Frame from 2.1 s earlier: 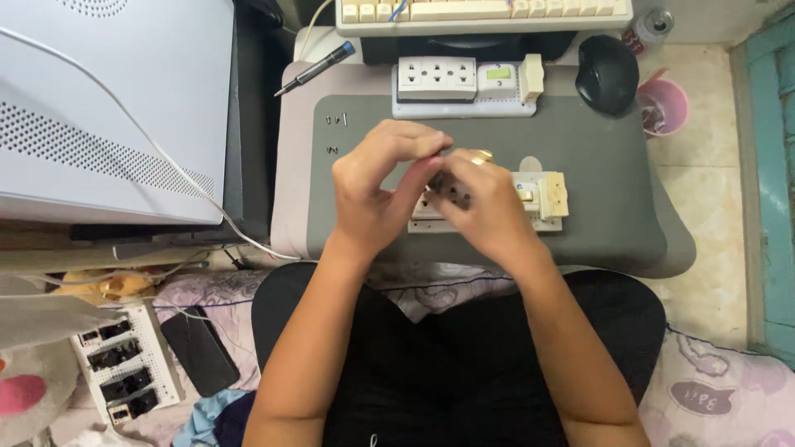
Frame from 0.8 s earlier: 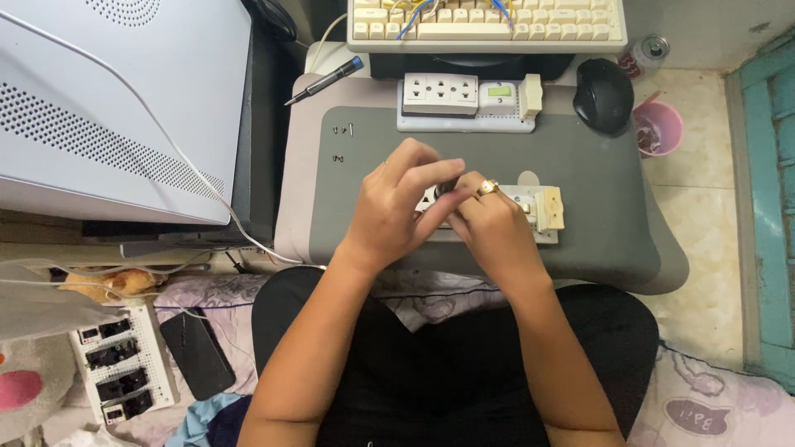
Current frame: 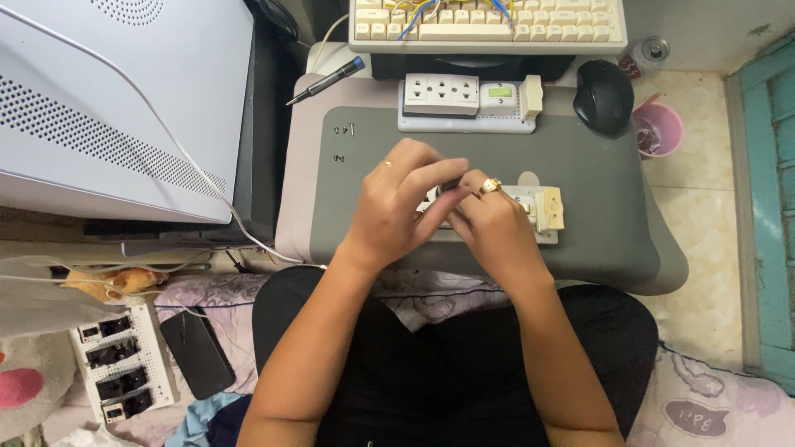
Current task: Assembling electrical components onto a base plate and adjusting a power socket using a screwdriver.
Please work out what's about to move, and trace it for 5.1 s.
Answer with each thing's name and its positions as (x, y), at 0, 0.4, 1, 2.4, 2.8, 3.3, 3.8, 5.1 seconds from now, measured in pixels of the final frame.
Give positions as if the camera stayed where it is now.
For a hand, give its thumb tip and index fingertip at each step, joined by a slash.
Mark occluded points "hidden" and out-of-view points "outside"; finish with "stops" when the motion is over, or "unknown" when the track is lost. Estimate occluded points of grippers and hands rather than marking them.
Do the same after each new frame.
black screwdriver: (448, 185) (455, 172) (457, 176) (350, 155) (299, 130) (281, 124) (297, 125) (486, 183)
left hand: (458, 184)/(465, 159) (456, 180)/(469, 152) (457, 185)/(476, 155) (349, 169)/(303, 139) (290, 140)/(240, 111) (281, 131)/(231, 104) (293, 132)/(245, 101) (488, 191)/(497, 162)
right hand: (449, 205)/(458, 210) (448, 205)/(456, 207) (447, 204)/(456, 208) (463, 198)/(469, 199) (397, 150)/(402, 154) (376, 121)/(376, 122) (388, 126)/(387, 120) (469, 236)/(475, 203)

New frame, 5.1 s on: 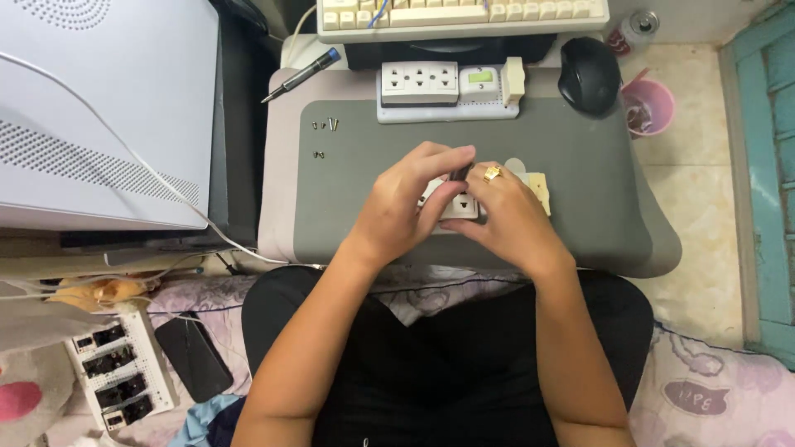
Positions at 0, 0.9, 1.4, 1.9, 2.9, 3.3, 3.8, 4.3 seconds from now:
black screwdriver: (460, 173) (441, 187) (450, 193) (464, 177) (454, 188) (452, 187) (454, 179) (460, 168)
left hand: (463, 181)/(469, 150) (470, 181)/(471, 171) (480, 175)/(468, 171) (465, 172)/(470, 165) (470, 184)/(479, 164) (470, 187)/(477, 163) (461, 181)/(466, 157) (457, 179)/(466, 150)
right hand: (454, 226)/(458, 192) (452, 179)/(464, 187) (464, 182)/(463, 202) (454, 197)/(465, 198) (465, 195)/(478, 203) (464, 200)/(470, 201) (463, 196)/(471, 200) (457, 206)/(466, 201)

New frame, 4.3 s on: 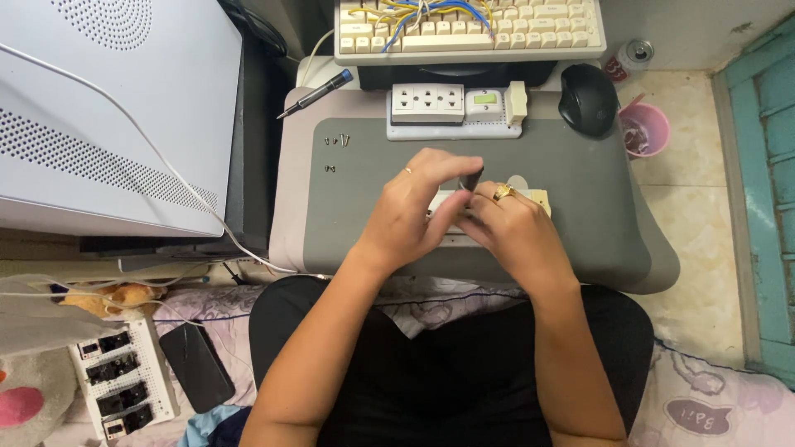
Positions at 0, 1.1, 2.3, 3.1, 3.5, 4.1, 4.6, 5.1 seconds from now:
black screwdriver: (470, 181) (460, 192) (433, 168) (442, 173) (444, 175) (442, 165) (341, 105) (331, 115)
white three-outlet socket cover: (447, 209) (451, 213) (460, 192) (461, 193) stops
left hand: (467, 191)/(477, 164) (461, 199)/(467, 171) (455, 192)/(457, 188) (457, 192)/(453, 196) (461, 196)/(454, 198) (456, 188)/(445, 191) (375, 140)/(366, 138) (355, 146)/(347, 145)
right hand: (464, 218)/(473, 213) (460, 233)/(457, 198) (458, 214)/(470, 167) (460, 215)/(474, 170) (460, 217)/(476, 168) (457, 218)/(474, 174) (464, 216)/(478, 173) (468, 215)/(483, 174)

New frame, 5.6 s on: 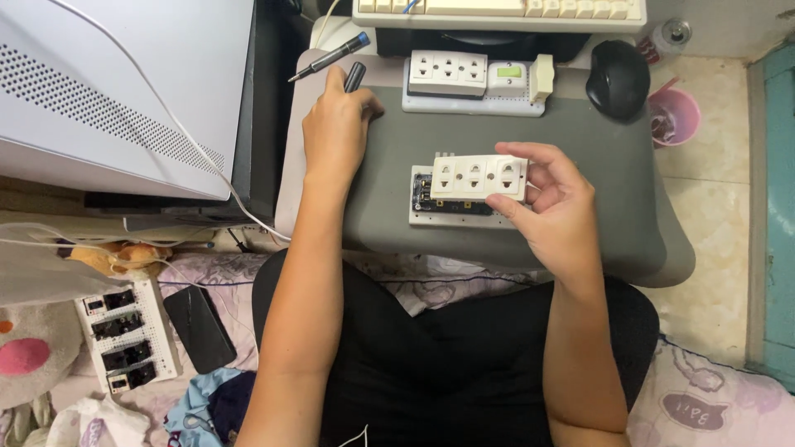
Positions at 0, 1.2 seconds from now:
black screwdriver: (354, 78) (405, 218)
left hand: (371, 108)/(376, 114) (370, 173)/(367, 218)

